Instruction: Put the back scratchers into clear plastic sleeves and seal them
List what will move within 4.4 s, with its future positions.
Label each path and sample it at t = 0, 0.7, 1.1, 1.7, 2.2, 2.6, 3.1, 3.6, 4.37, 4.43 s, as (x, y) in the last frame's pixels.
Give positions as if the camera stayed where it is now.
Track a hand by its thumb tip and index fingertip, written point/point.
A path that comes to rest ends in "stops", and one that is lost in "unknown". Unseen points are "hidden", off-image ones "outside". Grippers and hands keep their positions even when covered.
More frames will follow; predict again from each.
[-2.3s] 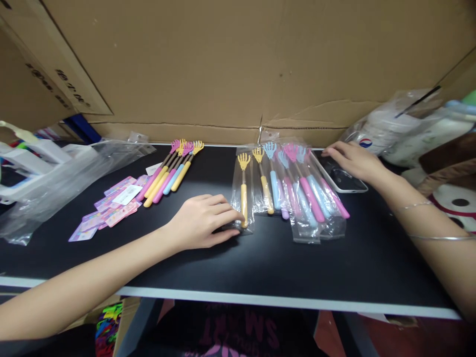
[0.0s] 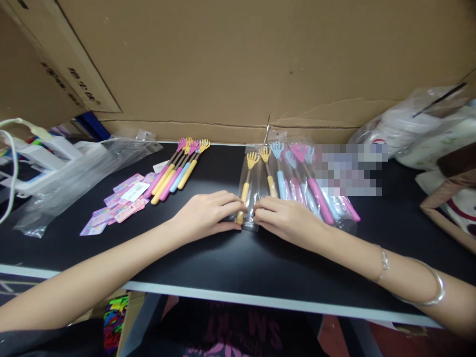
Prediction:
yellow back scratcher in a clear sleeve: (246, 189) (246, 189) (247, 189) (246, 188) (248, 186) (249, 189) (248, 192) (247, 196) (286, 166) (297, 161)
left hand: (242, 226)/(243, 212) (241, 222)/(243, 213) (243, 225)/(244, 212) (245, 225)/(247, 207) (241, 218)/(246, 207) (239, 213)/(249, 208) (244, 216)/(247, 212) (248, 220)/(247, 217) (233, 216)/(237, 215) (232, 215)/(236, 215)
right hand: (257, 217)/(258, 222) (254, 228)/(256, 226) (258, 218)/(260, 223) (259, 215)/(260, 222) (259, 215)/(259, 221) (259, 218)/(257, 224) (256, 217)/(250, 216) (252, 210)/(251, 211) (303, 179)/(288, 180) (313, 174)/(299, 175)

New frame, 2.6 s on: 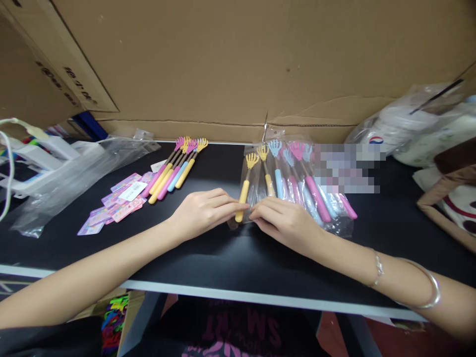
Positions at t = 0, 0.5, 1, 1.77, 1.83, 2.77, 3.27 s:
yellow back scratcher in a clear sleeve: (245, 187) (245, 190) (244, 194) (282, 164) (293, 158) (294, 169) (295, 173)
left hand: (236, 211)/(246, 206) (240, 214)/(243, 210) (244, 218)/(243, 215) (230, 214)/(234, 213) stops
right hand: (256, 216)/(254, 222) (253, 215)/(247, 214) (249, 208)/(248, 209) (299, 177)/(284, 178) (309, 172)/(295, 172) unknown

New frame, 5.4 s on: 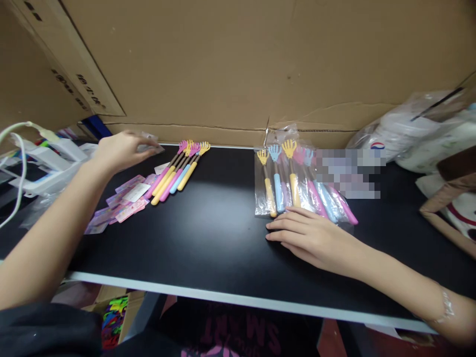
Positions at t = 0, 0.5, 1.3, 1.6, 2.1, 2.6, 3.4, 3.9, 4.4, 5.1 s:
clear plastic sleeve: hidden hidden (98, 174) (118, 144) (179, 78) (226, 160) (247, 171) (250, 168) stops
left hand: (160, 152)/(158, 147) (148, 158)/(144, 152) (137, 129)/(136, 129) (142, 106)/(140, 102) (166, 59)/(158, 68) (192, 130)/(198, 135) (207, 145)/(204, 144) (210, 147)/(204, 145) (210, 147)/(206, 147) (213, 149)/(208, 150)
right hand: (282, 239)/(268, 239) (284, 237)/(270, 238) (286, 235)/(271, 240) (287, 234)/(270, 240) (290, 230)/(272, 232) (302, 204)/(300, 187) (305, 203)/(306, 188) (312, 196)/(316, 184) (316, 191)/(319, 181) (313, 191)/(314, 185)

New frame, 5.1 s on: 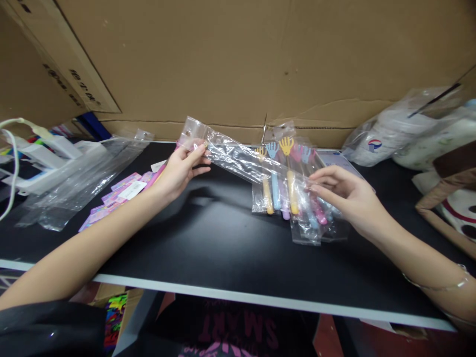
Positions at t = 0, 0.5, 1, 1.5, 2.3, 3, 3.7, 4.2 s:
clear plastic sleeve: (247, 163) (251, 159) (269, 174) (264, 187) (257, 187) stops
left hand: (208, 145)/(204, 146) (209, 145)/(205, 145) (200, 140)/(197, 139) (232, 196)/(238, 174) (228, 193)/(230, 176) (226, 200)/(228, 183) (220, 201)/(224, 183) (219, 199)/(224, 179)
right hand: (309, 187)/(310, 181) (316, 180)/(320, 179) (330, 179)/(329, 182) (308, 196)/(306, 206) (316, 190)/(312, 198) (318, 189)/(311, 199) (319, 187)/(313, 195) (315, 189)/(310, 198)

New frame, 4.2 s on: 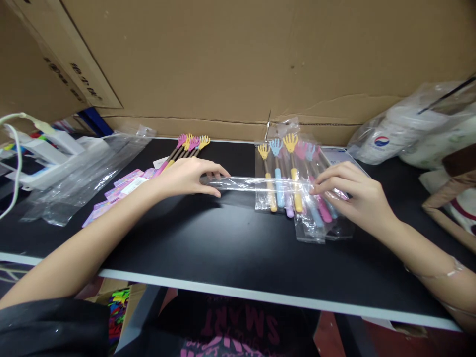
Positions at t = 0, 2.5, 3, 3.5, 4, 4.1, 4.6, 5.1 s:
clear plastic sleeve: (259, 184) hidden (207, 129) (213, 137) (220, 141) (221, 142) (228, 145) (248, 163)
yellow back scratcher: (195, 156) (195, 156) (195, 156) (196, 162) (224, 167) (230, 166) (245, 162) (305, 162)
right hand: (321, 187)/(316, 195) (233, 183)/(232, 181) (196, 178)/(190, 165) (196, 177)/(195, 169) (215, 168)/(219, 167) (222, 167)/(223, 164) (245, 164)/(242, 164) (308, 155)/(302, 172)

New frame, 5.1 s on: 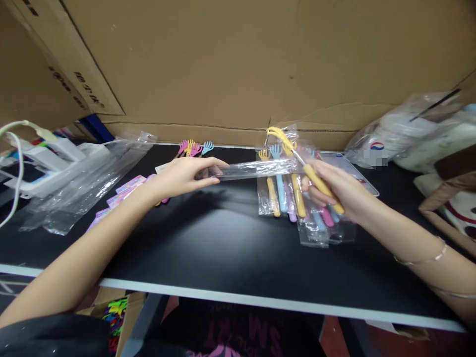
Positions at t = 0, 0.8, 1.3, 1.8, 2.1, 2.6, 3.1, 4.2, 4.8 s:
clear plastic sleeve: (251, 170) (264, 188) (263, 187) (263, 186) (263, 191) (264, 192) (252, 171) (255, 183) (257, 189)
yellow back scratcher: (306, 169) (334, 162) (336, 160) (335, 160) (329, 168) (326, 170) (332, 159) (314, 189) (308, 191)
left hand: (218, 180)/(225, 167) (226, 204)/(237, 182) (224, 204)/(235, 183) (221, 201)/(230, 184) (227, 206)/(240, 178) (230, 197)/(244, 182) (225, 190)/(232, 162) (225, 190)/(234, 174) (228, 196)/(238, 177)
right hand: (310, 162)/(304, 179) (313, 173)/(319, 166) (313, 171)/(321, 164) (311, 173)/(319, 166) (306, 178)/(314, 171) (308, 178)/(311, 174) (328, 158)/(325, 169) (322, 201)/(326, 196) (315, 197)/(318, 195)

